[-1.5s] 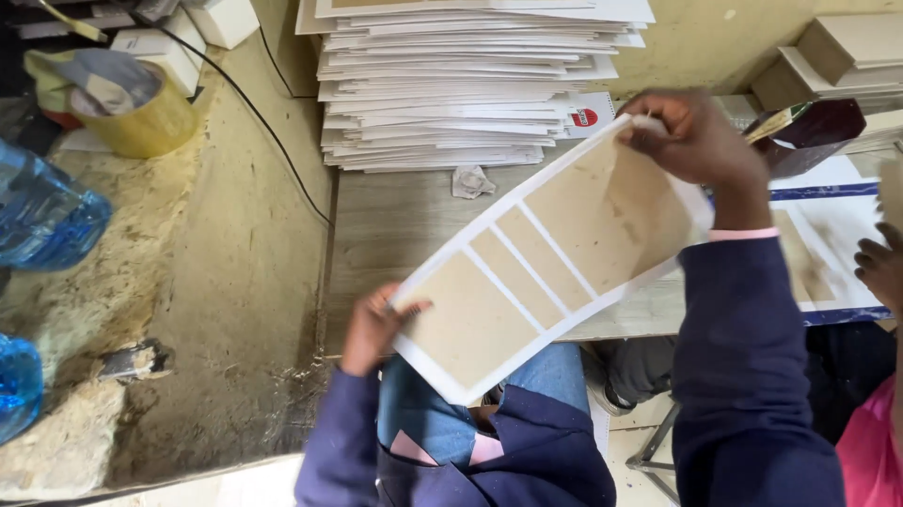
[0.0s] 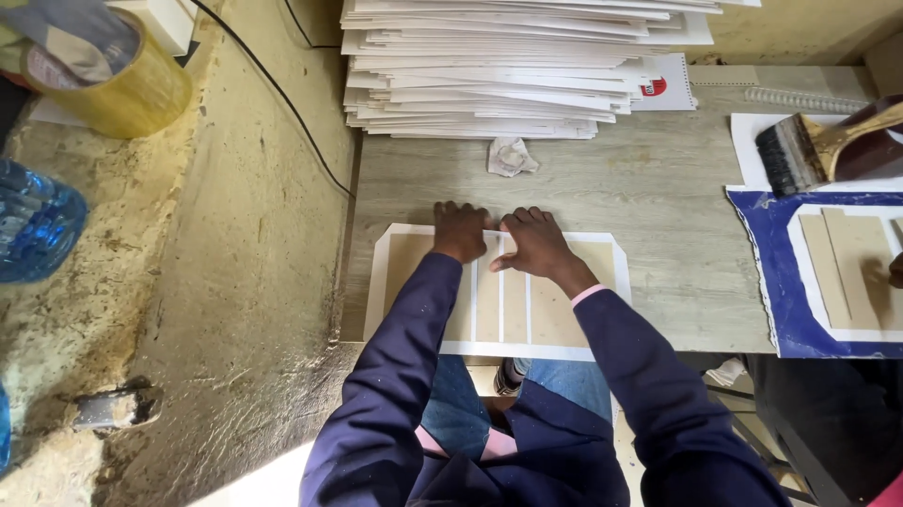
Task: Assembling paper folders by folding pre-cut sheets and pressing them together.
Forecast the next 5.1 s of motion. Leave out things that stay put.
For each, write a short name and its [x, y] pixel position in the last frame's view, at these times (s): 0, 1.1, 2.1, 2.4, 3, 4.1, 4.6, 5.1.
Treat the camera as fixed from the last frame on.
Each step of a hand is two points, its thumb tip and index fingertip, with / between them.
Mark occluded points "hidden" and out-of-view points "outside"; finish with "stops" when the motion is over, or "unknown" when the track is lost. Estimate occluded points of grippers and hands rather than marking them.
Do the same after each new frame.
crumpled white cloth: [511, 158] [511, 158] [511, 158] [496, 185] [593, 247] [537, 234] [476, 234] [408, 236]
left hand: [478, 241]/[484, 226] [495, 260]/[502, 249] [450, 256]/[440, 233] [449, 255]/[439, 237] [436, 252]/[437, 243] [435, 255]/[438, 241] [436, 256]/[437, 242] [448, 278]/[446, 275]
right hand: [491, 270]/[505, 233] [517, 266]/[556, 237] [524, 242]/[503, 224] [511, 217]/[502, 181] [617, 236]/[615, 225] [529, 241]/[528, 236] [469, 247]/[468, 243] [399, 243]/[398, 243]

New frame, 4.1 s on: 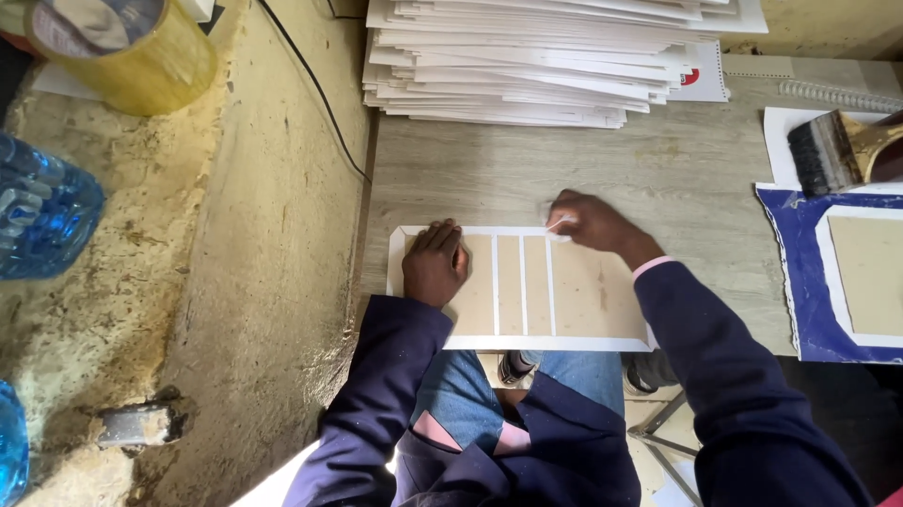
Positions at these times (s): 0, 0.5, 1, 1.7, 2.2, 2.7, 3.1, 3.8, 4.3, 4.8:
white paper cover with cardboard panels: [521, 287] [521, 287] [519, 286] [520, 290] [512, 291] [503, 313] [507, 319] [512, 329] [512, 329] [519, 325]
crumpled white cloth: [562, 225] [499, 223] [428, 223] [586, 233] [531, 143] stops
left hand: [457, 244]/[460, 230] [458, 246]/[460, 230] [469, 268]/[467, 265] [480, 337]/[483, 345] [416, 349]/[400, 331] [415, 212]/[421, 208] [426, 213]/[422, 202] [438, 211]/[434, 201] [437, 227]/[439, 212] [451, 217]/[454, 212]
right hand: [553, 232]/[552, 227] [491, 237]/[491, 233] [419, 230]/[417, 230] [578, 236]/[573, 225] [539, 240]/[546, 233] [557, 188]/[545, 180] [556, 182]/[554, 174] [571, 193]/[566, 204] [573, 198]/[566, 205] [575, 203]/[565, 202]

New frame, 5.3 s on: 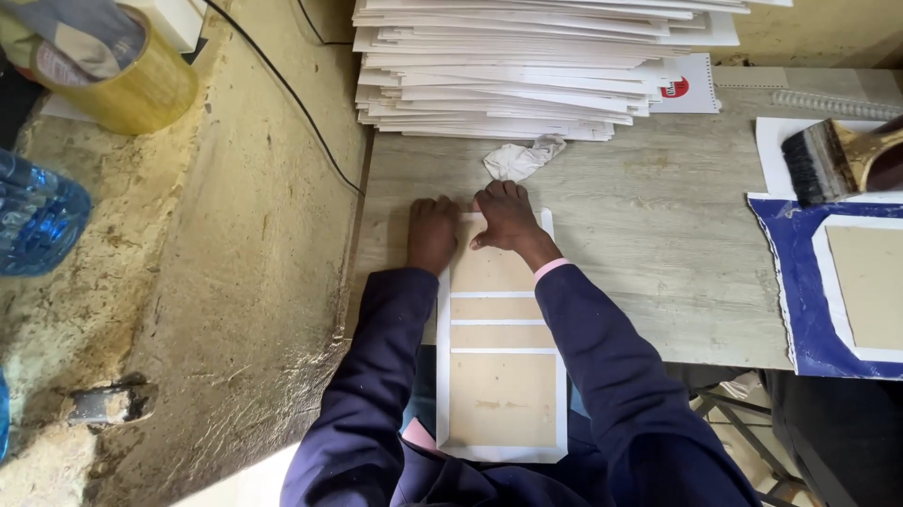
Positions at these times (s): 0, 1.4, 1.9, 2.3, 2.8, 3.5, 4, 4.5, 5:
white paper cover with cardboard panels: [501, 327] [489, 338] [486, 339] [485, 344] [453, 395] [523, 330] [522, 329] [515, 335] [515, 339]
crumpled white cloth: [521, 158] [511, 166] [546, 216] [629, 143] stops
left hand: [448, 225]/[456, 216] [464, 252]/[468, 228] [455, 248]/[462, 236] [431, 230]/[438, 219] [408, 232]/[422, 229] [443, 225]/[456, 219] [453, 222]/[455, 213] [458, 220]/[457, 211] [445, 235]/[450, 223]
right hand: [469, 248]/[479, 207] [521, 181]/[514, 162] [544, 227]/[544, 214] [415, 372]/[409, 380] [458, 378]/[459, 379] [580, 232]/[573, 225] [584, 206]/[582, 204] [592, 215]/[586, 226] [588, 218]/[587, 232]

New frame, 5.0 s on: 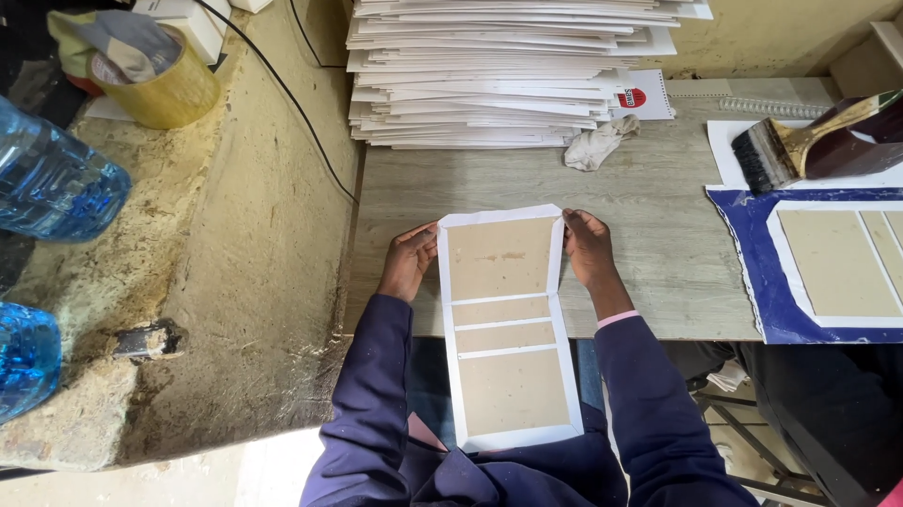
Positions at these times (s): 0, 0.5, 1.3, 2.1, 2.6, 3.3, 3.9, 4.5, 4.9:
white paper cover with cardboard panels: [504, 324] [502, 326] [500, 332] [504, 331] [503, 334] [502, 331] [501, 340] [482, 164] [455, 280]
crumpled white cloth: [598, 144] [598, 144] [598, 144] [593, 145] [499, 190] [475, 203] [585, 284] [578, 299] [582, 285]
left hand: [435, 228]/[439, 219] [439, 221]/[443, 216] [471, 250]/[468, 218] [464, 250]/[467, 234] [459, 261]/[463, 249] [463, 268]/[465, 260] [421, 337]/[434, 346] [459, 254]/[471, 196] [470, 313]/[458, 277]
right hand: [563, 210]/[564, 223] [553, 215]/[543, 216] [473, 254]/[476, 241] [580, 185]/[580, 174] [490, 236]/[491, 235] [458, 244]/[461, 237] [554, 317]/[559, 312] [562, 320]/[558, 309] [589, 286]/[587, 279]

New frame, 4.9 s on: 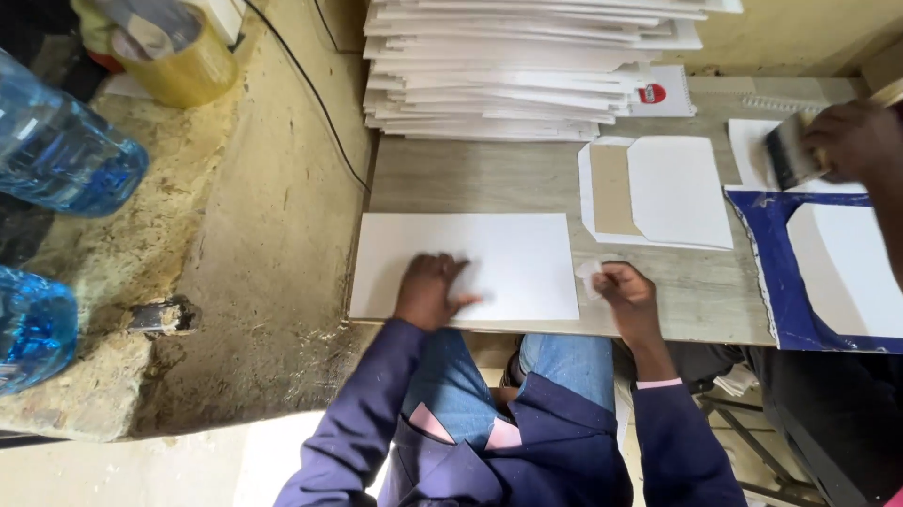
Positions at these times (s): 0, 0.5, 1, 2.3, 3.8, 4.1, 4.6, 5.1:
crumpled white cloth: [591, 275] [537, 217] [505, 265] [589, 220] [597, 275] [522, 271] [572, 221] [559, 228]
left hand: [477, 299]/[467, 264] [462, 258]/[441, 233] [459, 253]/[440, 231] [434, 252]/[420, 237] stops
right hand: [598, 277]/[596, 270] [495, 244]/[492, 245] [477, 308]/[475, 311] [554, 205]/[565, 212] [566, 255]/[571, 269] [464, 269]/[472, 280] [540, 199]/[548, 206] [515, 221]/[522, 227]

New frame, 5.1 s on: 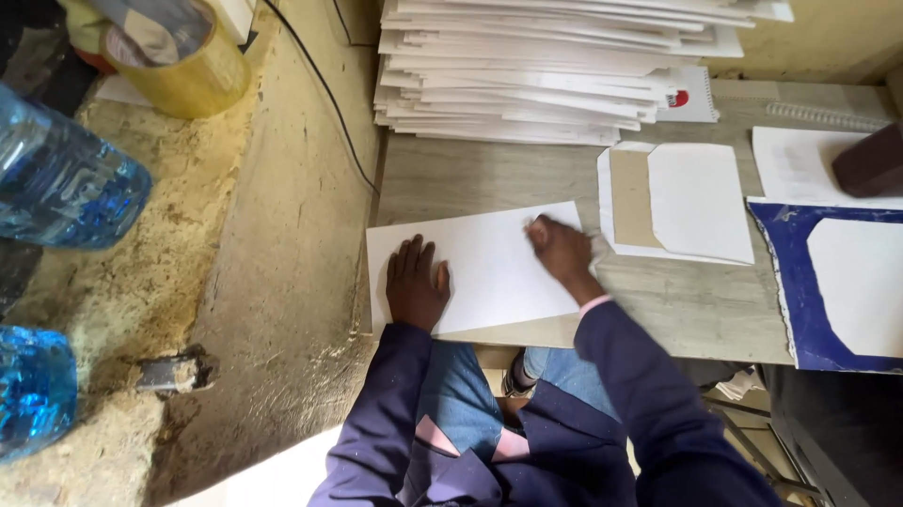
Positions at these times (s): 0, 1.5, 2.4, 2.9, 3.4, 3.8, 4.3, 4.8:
crumpled white cloth: [581, 242] [476, 242] [573, 289] [510, 297] [591, 235] [623, 247] [457, 315] [547, 300]
left hand: [444, 262]/[433, 245] [517, 333]/[530, 317] [429, 282]/[411, 254] [431, 280]/[411, 254] [428, 281]/[410, 255] [429, 281]/[414, 254] [393, 270]/[406, 259] [450, 285]/[417, 258]
right hand: [531, 228]/[537, 235] [449, 287]/[448, 281] [534, 299]/[540, 303] [458, 319]/[467, 320] [583, 234]/[594, 242] [574, 224]/[584, 231] [405, 345]/[411, 349] [488, 301]/[490, 301]

